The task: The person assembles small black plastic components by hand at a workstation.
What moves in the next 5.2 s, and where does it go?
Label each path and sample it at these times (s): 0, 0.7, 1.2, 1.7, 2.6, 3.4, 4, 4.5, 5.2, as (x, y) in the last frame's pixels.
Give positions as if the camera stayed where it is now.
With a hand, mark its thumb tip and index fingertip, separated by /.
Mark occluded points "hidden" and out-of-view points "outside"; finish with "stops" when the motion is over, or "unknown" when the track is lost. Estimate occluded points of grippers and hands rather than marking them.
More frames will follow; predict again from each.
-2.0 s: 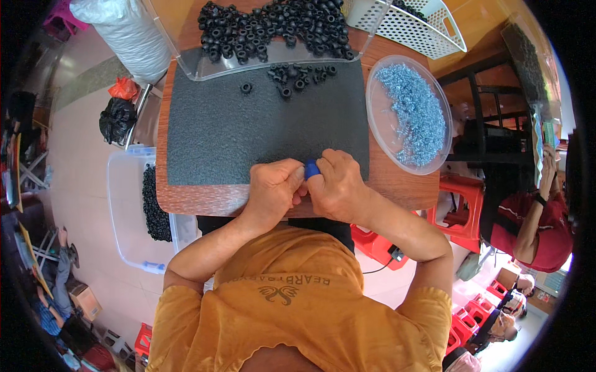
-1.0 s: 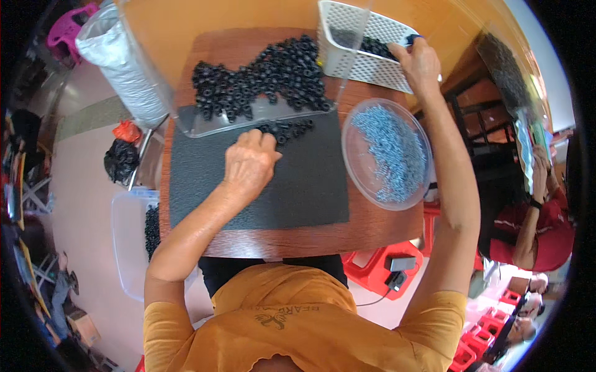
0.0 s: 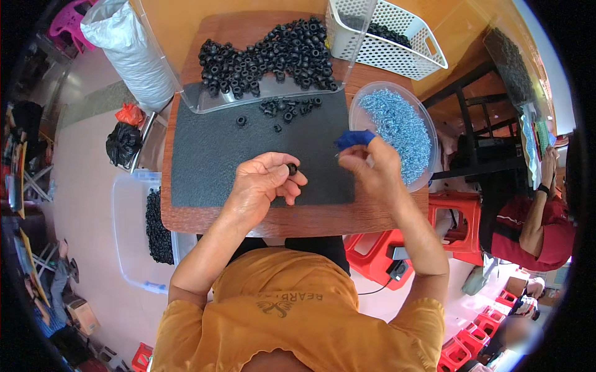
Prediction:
black plastic ring housing: (292, 169) (291, 177) (262, 169) (263, 165) (278, 171) (289, 182) (293, 184) (299, 190) (299, 189)
small black plastic insert: hidden hidden hidden (281, 160) (288, 177) (295, 180) (297, 180) hidden hidden
left hand: (287, 166)/(295, 162) (291, 180)/(297, 171) (255, 169)/(264, 163) (258, 163)/(265, 159) (272, 172)/(277, 162) (286, 186)/(293, 175) (293, 187)/(300, 177) (293, 186)/(301, 184) (292, 184)/(300, 184)
right hand: (344, 159)/(349, 147) (299, 178)/(305, 164) (282, 134)/(287, 132) (288, 165)/(294, 153) (293, 182)/(296, 164) (299, 177)/(301, 158) (300, 179)/(304, 162) (306, 192)/(306, 175) (299, 200)/(310, 192)

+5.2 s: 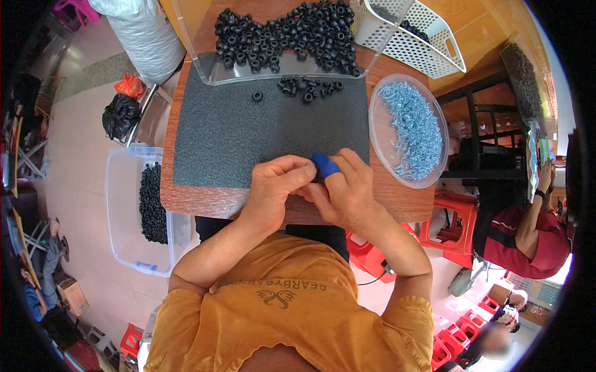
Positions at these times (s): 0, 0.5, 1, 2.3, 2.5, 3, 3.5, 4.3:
black plastic ring housing: hidden hidden hidden hidden hidden (299, 146) (297, 156) (321, 169)
left hand: (308, 168)/(316, 168) (308, 173)/(317, 178) (305, 175)/(311, 178) (321, 116)/(329, 108) (315, 125)/(324, 117) (296, 138)/(301, 137) (294, 149)/(298, 146) (316, 161)/(320, 158)
right hand: (312, 185)/(326, 178) (313, 188)/(324, 182) (310, 195)/(321, 188) (397, 135)/(404, 132) (403, 140)/(410, 137) (384, 158)/(397, 156) (382, 147)/(388, 146) (337, 165)/(344, 156)

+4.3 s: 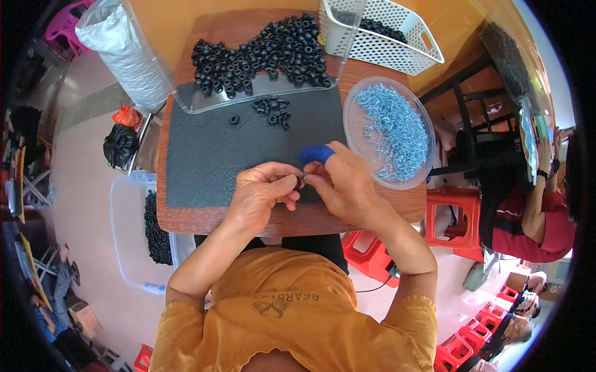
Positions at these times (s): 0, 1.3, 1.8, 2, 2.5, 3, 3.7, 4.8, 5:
black plastic ring housing: (299, 182) (283, 169) (277, 169) (286, 169) (279, 168) (271, 167) (276, 159) (283, 174) (285, 176)
tiny bluish metal spring: (304, 178) (288, 169) (290, 169) hidden hidden hidden hidden hidden hidden
small black plastic insert: hidden hidden hidden hidden hidden (288, 127) (282, 160) (292, 169) (292, 172)
left hand: (292, 175)/(297, 172) (271, 161)/(283, 157) (269, 163)/(281, 162) (277, 164)/(288, 161) (277, 168)/(286, 165) (264, 165)/(275, 160) (268, 156)/(276, 151) (279, 176)/(287, 165) (283, 179)/(289, 167)
right hand: (313, 177)/(318, 167) (298, 173)/(296, 157) (299, 173)/(299, 157) (296, 172)/(295, 160) (289, 186)/(291, 174) (291, 135)/(302, 132) (286, 165)/(288, 152) (298, 173)/(302, 160) (300, 174)/(304, 162)

